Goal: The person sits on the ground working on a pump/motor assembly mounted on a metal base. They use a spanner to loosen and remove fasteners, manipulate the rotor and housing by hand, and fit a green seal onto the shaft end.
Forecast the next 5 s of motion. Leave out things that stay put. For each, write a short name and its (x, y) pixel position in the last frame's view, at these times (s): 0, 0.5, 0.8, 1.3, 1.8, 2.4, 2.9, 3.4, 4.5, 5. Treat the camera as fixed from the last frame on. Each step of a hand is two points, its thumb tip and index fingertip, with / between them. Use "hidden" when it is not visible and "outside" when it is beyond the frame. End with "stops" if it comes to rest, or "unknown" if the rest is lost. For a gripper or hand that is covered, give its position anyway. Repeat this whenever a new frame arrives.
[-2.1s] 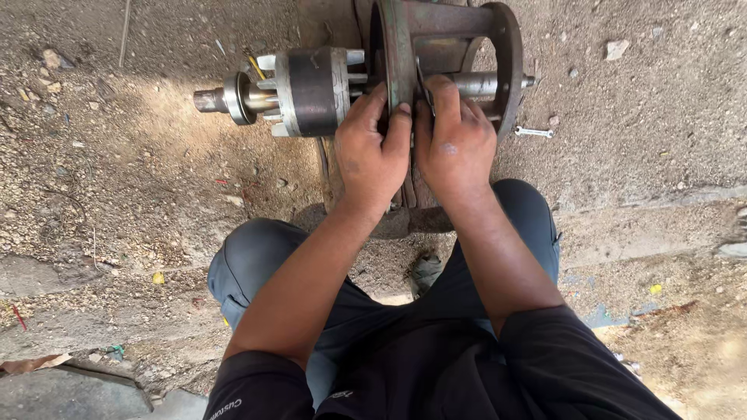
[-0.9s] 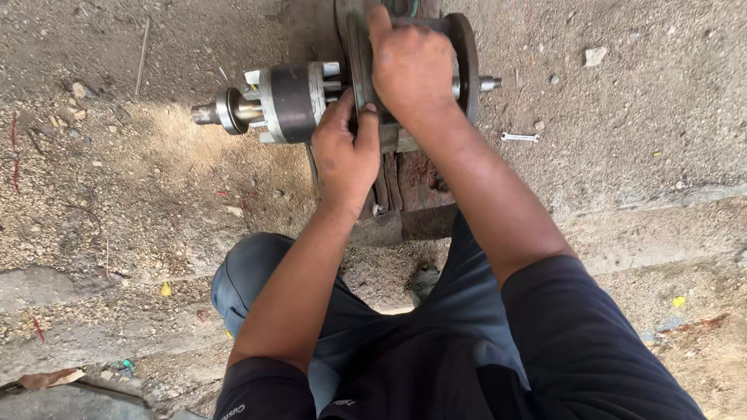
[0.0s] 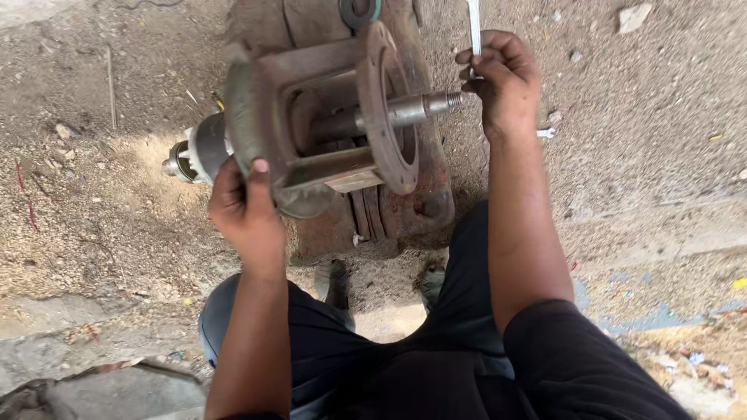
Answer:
pump housing with rotor and shaft: (306, 123) (297, 128) (297, 128) (294, 128) (296, 127) (299, 124) (296, 138) (293, 161) (300, 126) (299, 123)
larger silver spanner: (475, 29) (475, 44) (464, 54) (458, 70) (526, 105) (527, 126) outside hidden hidden hidden
small silver spanner: (544, 133) (544, 133) (544, 133) (544, 133) (544, 133) (533, 131) outside hidden hidden hidden
green ring seal: (360, 9) (360, 9) (360, 9) (360, 9) (360, 9) (360, 9) (360, 9) (360, 9) (491, 16) (501, 74)
left hand: (258, 163)/(256, 149) (252, 167)/(252, 155) (250, 168)/(247, 153) (236, 169)/(240, 157) (236, 166)/(235, 144) (245, 159)/(250, 144) (246, 185)/(243, 173) (248, 210)/(241, 201) (264, 166)/(265, 151) (266, 157)/(265, 140)
right hand: (482, 62)/(481, 41) (479, 60)/(477, 58) (475, 70)/(470, 63) (468, 75)/(461, 66) (530, 102)/(536, 103) (532, 136)/(535, 123) outside unknown

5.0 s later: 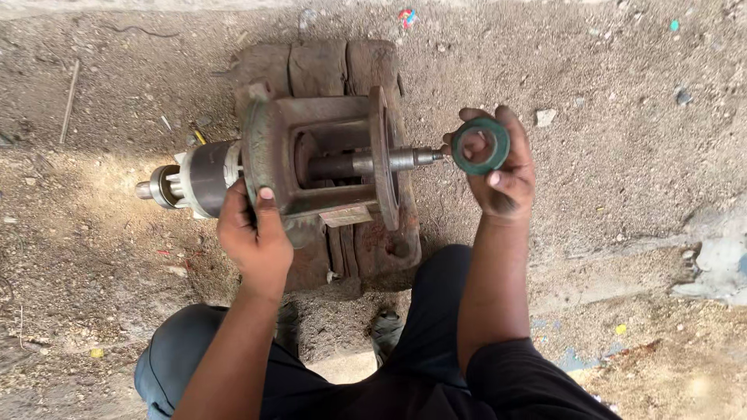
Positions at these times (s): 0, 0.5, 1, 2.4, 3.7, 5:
green ring seal: (480, 146) (454, 152) (431, 157) (418, 136) stops
left hand: (263, 190)/(261, 175) (255, 196)/(254, 183) (251, 196)/(250, 181) (286, 188)/(268, 170) (309, 178)/(303, 135) (299, 166)/(297, 129)
right hand: (490, 179)/(499, 106) (452, 179)/(459, 127) (426, 182)/(447, 168) (421, 153)/(415, 121) (421, 158)/(412, 131) (431, 156)/(421, 127)

